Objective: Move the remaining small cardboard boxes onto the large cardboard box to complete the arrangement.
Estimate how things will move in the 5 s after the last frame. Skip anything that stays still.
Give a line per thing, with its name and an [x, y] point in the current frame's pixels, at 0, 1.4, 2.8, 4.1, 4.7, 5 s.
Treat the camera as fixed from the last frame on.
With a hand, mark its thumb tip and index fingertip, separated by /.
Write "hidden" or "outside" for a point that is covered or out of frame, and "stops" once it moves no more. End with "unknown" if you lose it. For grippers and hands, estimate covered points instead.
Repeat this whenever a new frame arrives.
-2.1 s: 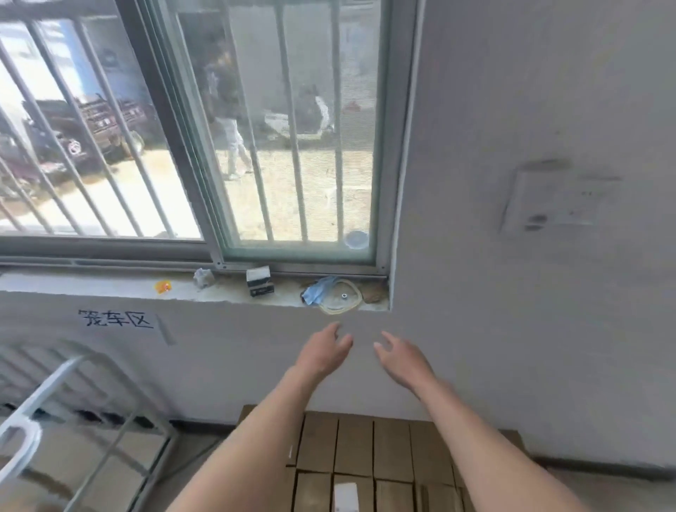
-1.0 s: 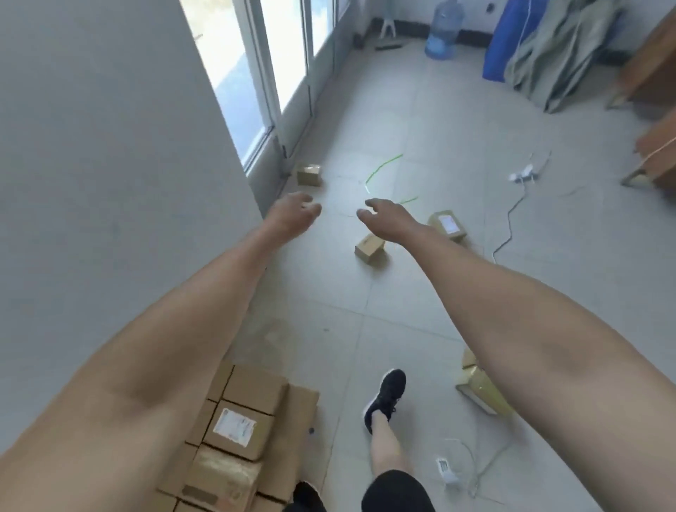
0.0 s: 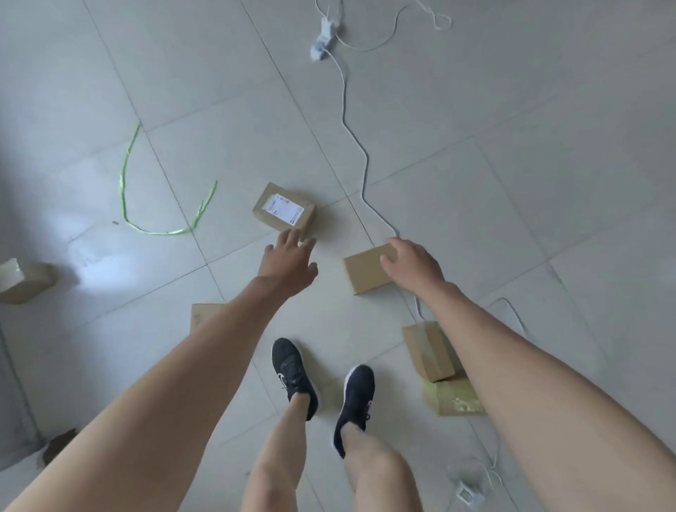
small cardboard box with white label: [284, 209] [257, 284] outside outside outside outside
plain cardboard box with clear tape: [370, 269] [346, 268] outside outside outside outside
left hand: [312, 263]/[310, 238] [287, 282]/[253, 257] outside outside outside outside
right hand: [386, 254]/[387, 240] [320, 278]/[342, 239] outside outside outside outside

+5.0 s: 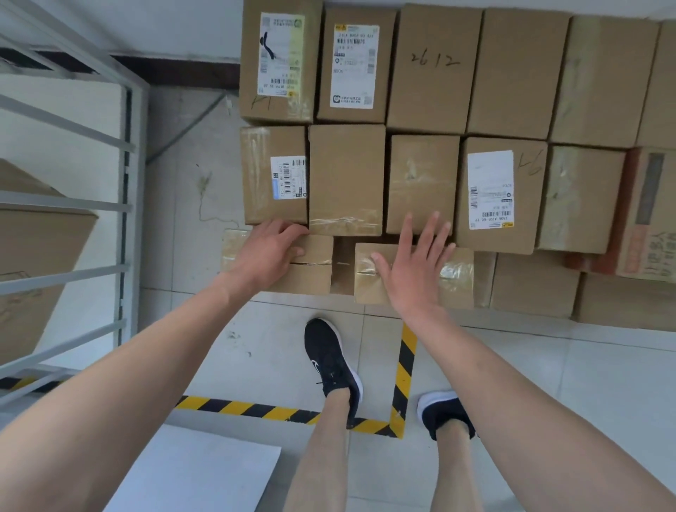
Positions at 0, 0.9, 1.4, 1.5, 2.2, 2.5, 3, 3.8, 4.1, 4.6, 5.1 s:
plain cardboard box with clear tape: [414, 276] [392, 269] stops
narrow brown box with taped seam: outside outside outside outside outside outside outside outside outside [542, 316] [505, 283]
left hand: [299, 248]/[304, 231] [333, 307]/[336, 233] outside outside outside outside outside outside outside [564, 352]/[572, 273] [526, 319]/[539, 249]
right hand: [373, 253]/[412, 218] [385, 315]/[404, 247] outside outside outside outside outside outside outside [654, 364]/outside [599, 340]/[637, 278]

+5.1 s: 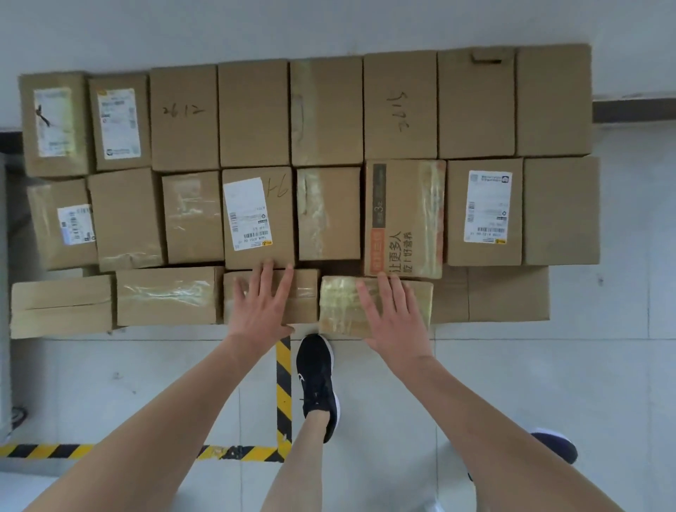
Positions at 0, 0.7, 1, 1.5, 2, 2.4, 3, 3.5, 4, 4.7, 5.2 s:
small cardboard box with dark mark: outside outside outside outside outside outside outside outside outside outside [519, 338]
small cardboard box with shiny tape strip: outside outside outside outside outside outside outside outside outside outside [624, 318]
left hand: [297, 328]/[285, 262] outside outside outside outside outside outside outside outside outside [540, 383]/[540, 313]
right hand: [361, 340]/[365, 278] outside outside outside outside outside outside outside outside outside [666, 328]/[614, 280]

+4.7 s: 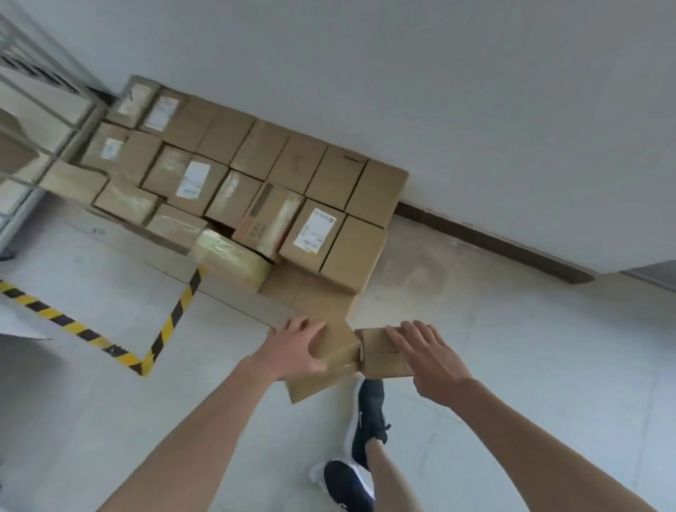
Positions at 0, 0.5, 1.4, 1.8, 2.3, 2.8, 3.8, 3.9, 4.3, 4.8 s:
small cardboard box with dark mark: [320, 361] [280, 299] [279, 283] [279, 283] [279, 283] [279, 283] hidden hidden hidden hidden
small cardboard box with shiny tape strip: [386, 353] [322, 298] [311, 270] [311, 270] [311, 270] [311, 270] hidden hidden hidden hidden
left hand: [326, 365]/[324, 321] [266, 317]/[283, 277] [253, 297]/[260, 251] [237, 279]/[240, 239] [267, 240]/[264, 211] [233, 214]/[236, 193] [129, 147]/[118, 128] [115, 141]/[101, 122] [108, 154]/[101, 125] [69, 195]/[96, 165]
right hand: [421, 371]/[390, 325] [345, 317]/[332, 280] [329, 332]/[334, 293] [294, 314]/[294, 271] [272, 275]/[287, 239] [254, 239]/[261, 209] [164, 188]/[173, 153] [151, 181]/[160, 146] [141, 181]/[153, 149] [92, 200]/[102, 163]

